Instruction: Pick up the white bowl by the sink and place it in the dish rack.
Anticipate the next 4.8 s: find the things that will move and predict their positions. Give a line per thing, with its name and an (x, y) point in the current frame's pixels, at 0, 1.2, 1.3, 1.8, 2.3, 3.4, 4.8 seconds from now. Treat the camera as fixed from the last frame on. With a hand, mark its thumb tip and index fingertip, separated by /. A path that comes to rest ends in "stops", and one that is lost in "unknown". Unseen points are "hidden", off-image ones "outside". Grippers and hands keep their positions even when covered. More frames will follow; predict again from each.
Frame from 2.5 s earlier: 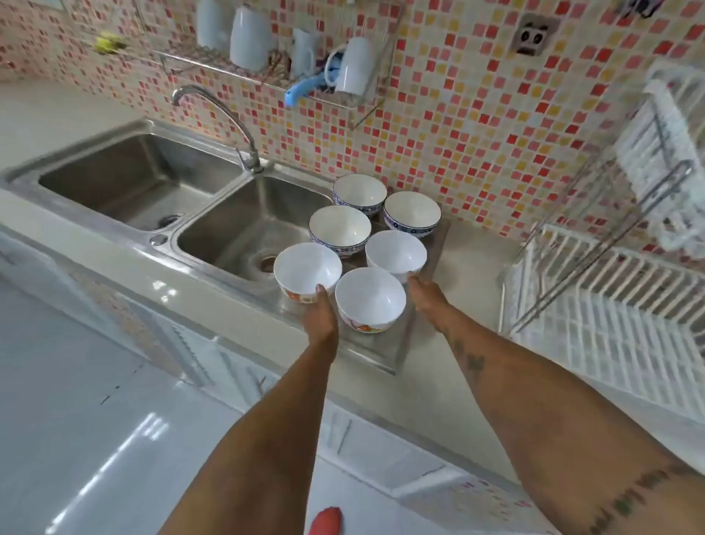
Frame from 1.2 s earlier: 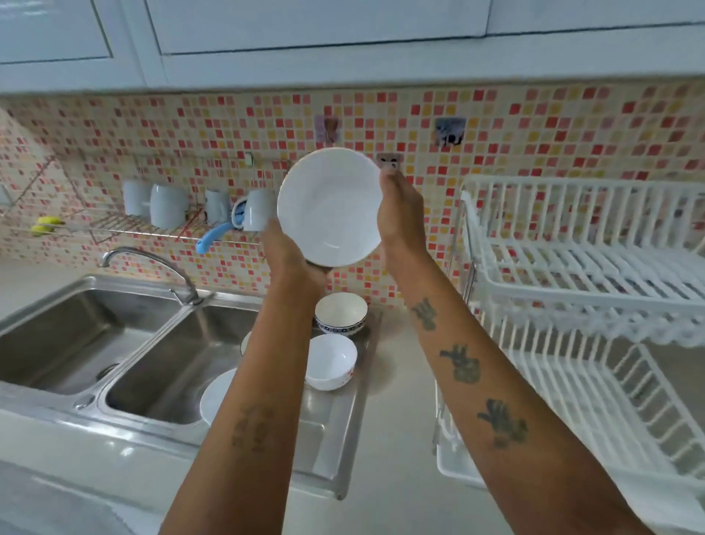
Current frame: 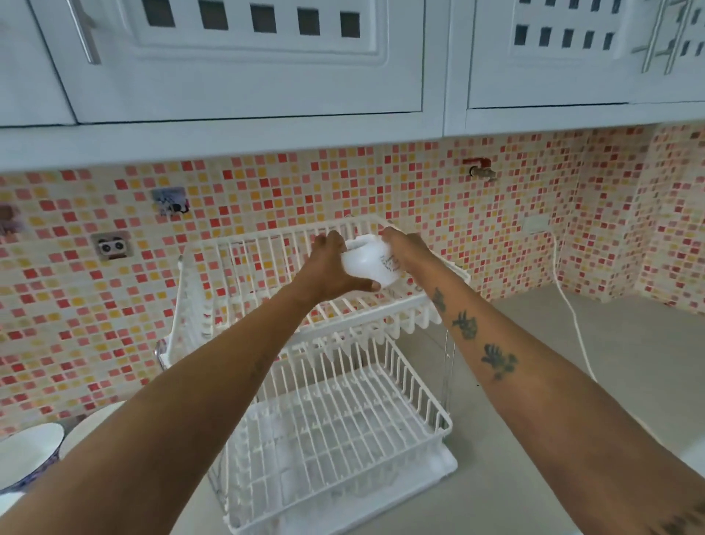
white bowl with cartoon print: (371, 260) (366, 285) stops
white bowl with cartoon print: outside outside outside outside outside outside (375, 251)
left hand: (374, 290)/(345, 247) outside/(35, 322) outside outside outside outside (390, 279)/(366, 236)
right hand: (383, 233)/(391, 244) (6, 234)/outside outside outside outside outside/(49, 281) (389, 228)/(389, 254)

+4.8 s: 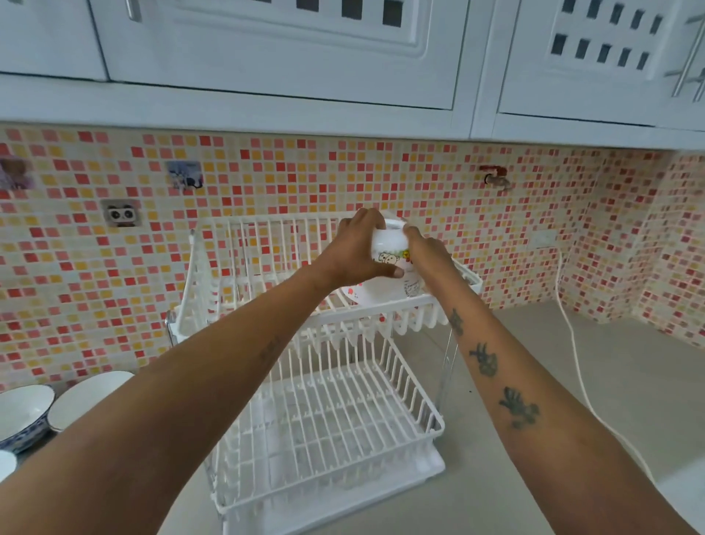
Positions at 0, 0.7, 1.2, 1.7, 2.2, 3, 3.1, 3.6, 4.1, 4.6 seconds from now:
white bowl with cartoon print: (389, 246) (383, 271) (367, 276) stops
white bowl with cartoon print: (5, 466) (5, 466) (5, 466) (5, 466) (48, 483) (51, 472) (41, 455) outside (274, 179) (400, 228)
left hand: (401, 276)/(381, 230) (370, 245)/(357, 228) outside outside outside/(28, 493) outside/(25, 482) outside/(8, 463) outside (230, 163)/(266, 182) (402, 253)/(384, 204)
right hand: (405, 224)/(402, 250) (400, 229)/(410, 240) (32, 239)/(8, 244) (26, 408)/(39, 420) (81, 431)/(87, 447) (85, 416)/(93, 433) (81, 398)/(89, 412) (39, 220)/(44, 228) (330, 149)/(309, 158) (420, 189)/(408, 210)

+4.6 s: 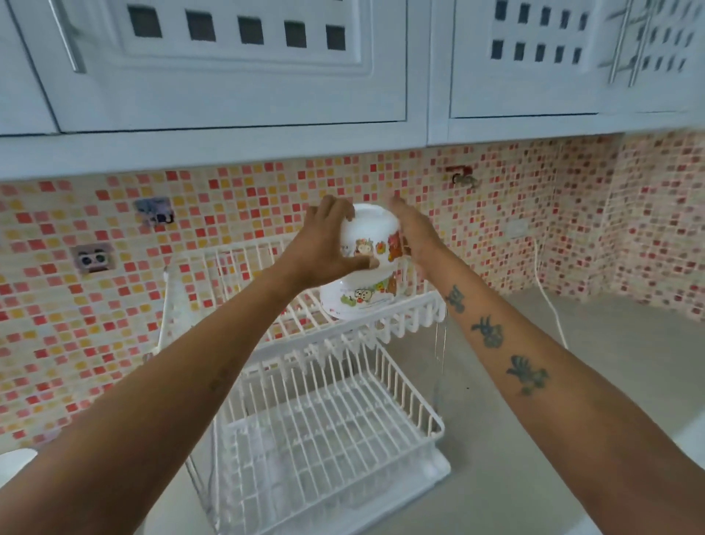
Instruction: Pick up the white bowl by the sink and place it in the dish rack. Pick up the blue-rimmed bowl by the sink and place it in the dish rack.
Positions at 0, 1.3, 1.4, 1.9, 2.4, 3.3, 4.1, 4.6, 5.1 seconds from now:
white bowl with cartoon print: (369, 239) (355, 269) stops
blue-rimmed patterned bowl: outside outside outside outside outside outside outside (126, 254) (245, 274)
left hand: (376, 263)/(353, 218) (225, 203)/(220, 221) (145, 209)/(153, 233) outside outside outside outside (71, 236)/(130, 226) (207, 233)/(236, 261)
right hand: (384, 199)/(376, 221) (260, 202)/(255, 213) (191, 203)/(184, 218) outside outside outside outside (176, 197)/(156, 206) (288, 196)/(272, 230)

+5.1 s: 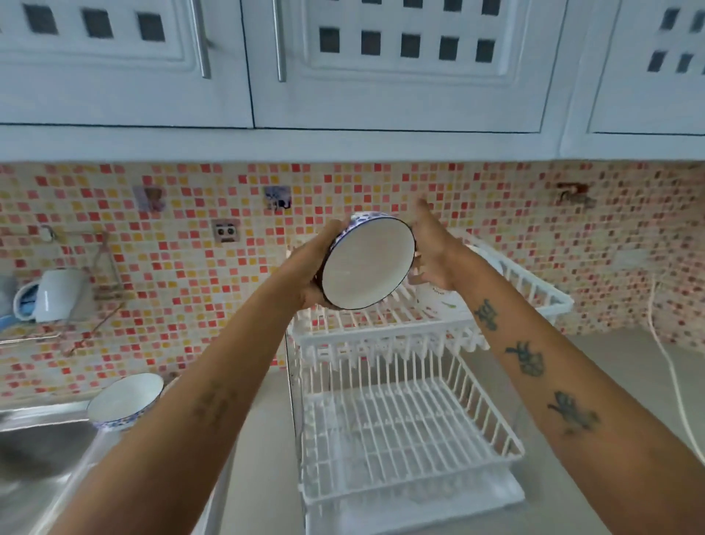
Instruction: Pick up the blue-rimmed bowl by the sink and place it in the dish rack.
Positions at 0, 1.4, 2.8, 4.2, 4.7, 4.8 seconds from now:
blue-rimmed patterned bowl: (367, 260) (364, 298) hidden (360, 315) stops
blue-rimmed patterned bowl: (194, 393) (194, 393) (194, 393) (196, 353) (233, 312) (243, 301)
left hand: (344, 220)/(358, 248) (380, 308)/(340, 230) (131, 377)/(140, 404) (139, 364)/(166, 366) unknown
right hand: (418, 195)/(390, 225) (371, 230)/(375, 249) (199, 360)/(220, 370) (228, 329)/(226, 337) unknown

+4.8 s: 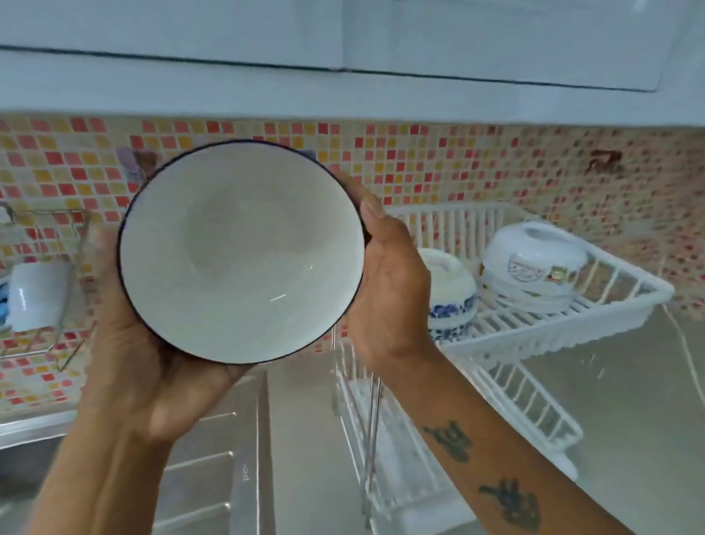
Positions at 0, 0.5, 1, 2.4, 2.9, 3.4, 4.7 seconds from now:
blue-rimmed patterned bowl: (299, 298) (437, 202) (444, 240) (433, 277) stops

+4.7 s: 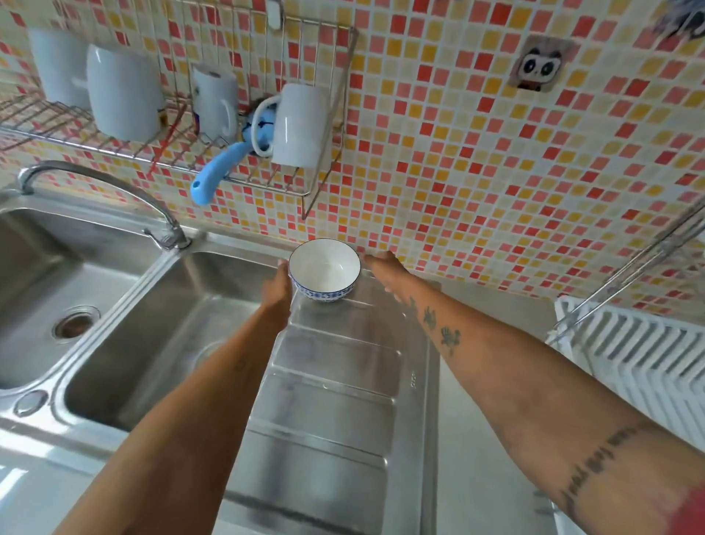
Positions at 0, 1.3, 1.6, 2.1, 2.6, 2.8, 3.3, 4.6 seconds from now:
blue-rimmed patterned bowl: (324, 270) (325, 268) (325, 269) (345, 283) (374, 256) (420, 220) outside outside
left hand: (283, 257)/(282, 274) (292, 258)/(307, 266) (301, 271)/(298, 261) (323, 297)/(320, 275) (326, 229)/(358, 248) (381, 191)/(402, 206) outside outside
right hand: (357, 254)/(364, 253) (339, 272)/(352, 260) (347, 287)/(355, 260) (368, 303)/(375, 272) (417, 281)/(422, 233) (486, 245)/(494, 184) outside outside

